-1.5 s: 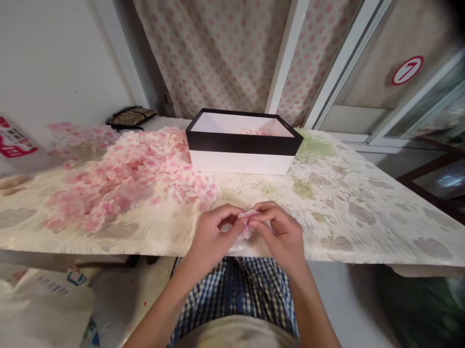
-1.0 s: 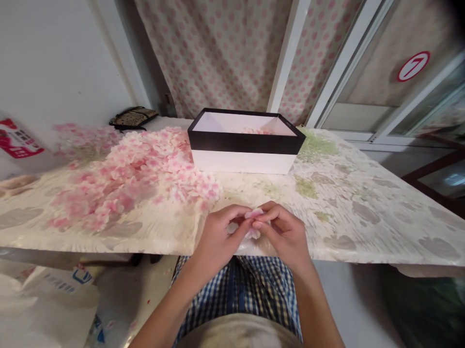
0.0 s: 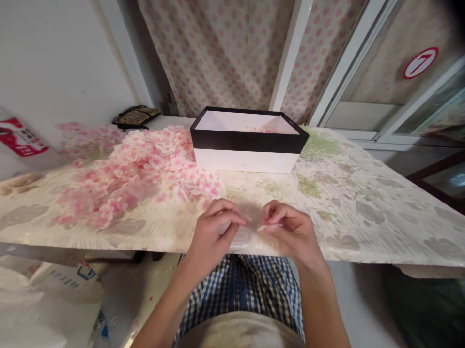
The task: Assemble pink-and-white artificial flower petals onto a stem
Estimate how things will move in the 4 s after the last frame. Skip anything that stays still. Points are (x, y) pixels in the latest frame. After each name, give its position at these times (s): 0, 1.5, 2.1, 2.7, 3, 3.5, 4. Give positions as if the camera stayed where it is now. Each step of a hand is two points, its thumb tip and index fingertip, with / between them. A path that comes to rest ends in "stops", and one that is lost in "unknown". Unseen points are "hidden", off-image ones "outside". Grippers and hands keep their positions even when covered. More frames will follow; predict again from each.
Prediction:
pink-and-white fabric blossom: (270, 227) (261, 225) (264, 223) (264, 258) (262, 258) (264, 261) (252, 218)
thin plastic flower stem: hidden (239, 189) (241, 210) (253, 253) (253, 252) (255, 256) (244, 219)
left hand: (239, 218)/(249, 225) (232, 189)/(238, 192) (239, 210)/(242, 214) (252, 251)/(256, 256) (254, 246)/(258, 255) (256, 252)/(258, 264) (242, 220)/(249, 222)
right hand: (260, 227)/(269, 229) (256, 223)/(259, 228) (261, 222)/(261, 220) (259, 251)/(256, 256) (260, 251)/(258, 257) (262, 254)/(263, 263) (294, 216)/(291, 208)

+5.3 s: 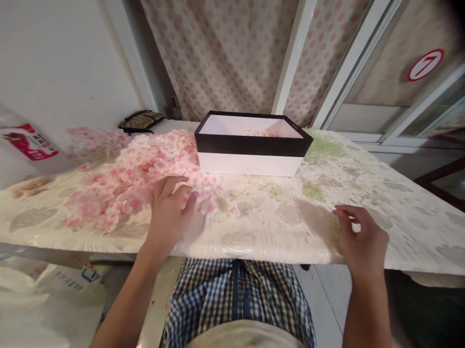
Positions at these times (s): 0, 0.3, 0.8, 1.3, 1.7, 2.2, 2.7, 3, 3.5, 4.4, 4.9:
pale pink-and-white fabric blossom: hidden (203, 196) (232, 202) (246, 207) (256, 208) (257, 210) (264, 212) (277, 215) (270, 233) (256, 229) (257, 228)
flat white petal with pink center: hidden hidden (231, 206) (242, 212) (252, 218) (253, 217) (256, 225) (251, 220) hidden hidden hidden
left hand: (194, 192)/(194, 197) (201, 191)/(200, 201) (225, 196)/(223, 211) (241, 202)/(237, 219) (252, 214)/(246, 229) (253, 216)/(249, 229) (256, 224)/(259, 231) (249, 218)/(252, 215) (248, 220)/(254, 218) (247, 228)/(251, 219) (249, 229)/(250, 220)
right hand: (341, 214)/(335, 210) (335, 213)/(332, 210) (316, 212)/(314, 212) (257, 219)/(257, 221) (260, 213)/(260, 215) (260, 217)/(263, 220) (261, 214)/(262, 200) (272, 215)/(275, 214) (267, 233)/(268, 232) (256, 231)/(256, 233) (256, 230)/(260, 233)

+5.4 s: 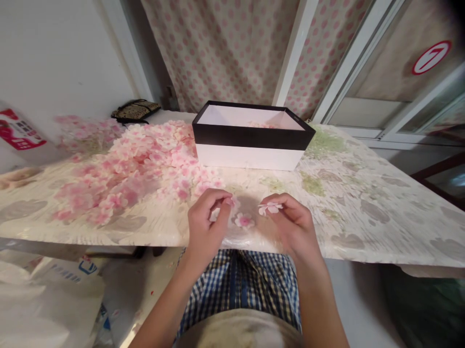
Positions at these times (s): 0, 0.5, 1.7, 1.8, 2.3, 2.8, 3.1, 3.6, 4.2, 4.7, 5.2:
pink-and-white fabric blossom: (234, 204) (234, 204) (239, 243) (239, 248) (246, 278) (247, 281) (246, 284) (248, 282) (250, 280) (246, 263) (247, 266)
thin plastic flower stem: hidden (226, 211) (233, 251) (232, 255) hidden hidden hidden hidden hidden (240, 284) (247, 287)
pale pink-and-white fabric blossom: (270, 208) (279, 203) (256, 282) (257, 287) (261, 296) (262, 298) (261, 300) (263, 299) (265, 295) (262, 291) (272, 298)
left hand: (229, 199)/(234, 198) (223, 211)/(227, 213) (243, 249)/(236, 272) (242, 254)/(239, 276) (251, 297)/(237, 314) (255, 301)/(247, 311) (249, 305)/(250, 312) (254, 300)/(257, 314) (256, 297)/(257, 307) (252, 269)/(248, 286) (260, 279)/(257, 278)
right hand: (267, 208)/(266, 207) (276, 202)/(277, 202) (253, 273)/(251, 282) (254, 280)/(250, 287) (256, 293)/(254, 296) (256, 297)/(261, 302) (257, 300)/(259, 302) (256, 300)/(262, 302) (257, 293)/(265, 297) (262, 284)/(263, 294) (271, 298)/(272, 302)

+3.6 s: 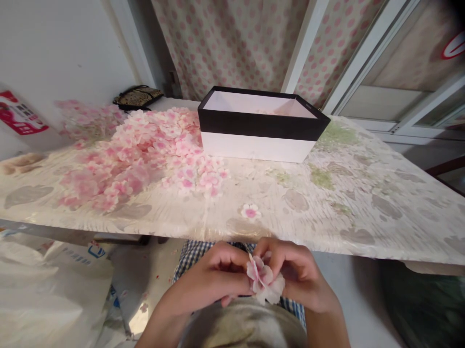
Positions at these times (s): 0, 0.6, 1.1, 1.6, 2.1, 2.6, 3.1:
pink-and-white fabric blossom: (258, 273) (260, 270) (255, 253) (256, 257) (260, 277) (253, 317) (259, 323)
thin plastic flower stem: hidden hidden (246, 274) (253, 277) (244, 278) (260, 277) (262, 288)
pale pink-and-white fabric blossom: (271, 289) (272, 285) (269, 281) (280, 288) (281, 286) (279, 290) (279, 297)
left hand: (261, 289)/(264, 303) (263, 287)/(265, 296) (259, 259)/(254, 275) (268, 269)/(263, 268) (252, 271)/(261, 274) (241, 284)/(265, 278) (246, 289)/(264, 296)
right hand: (263, 289)/(270, 292) (264, 283)/(273, 288) (269, 275)/(270, 284) (279, 288)/(281, 293) (278, 280)/(278, 288) (275, 278)/(269, 298) (274, 284)/(272, 302)

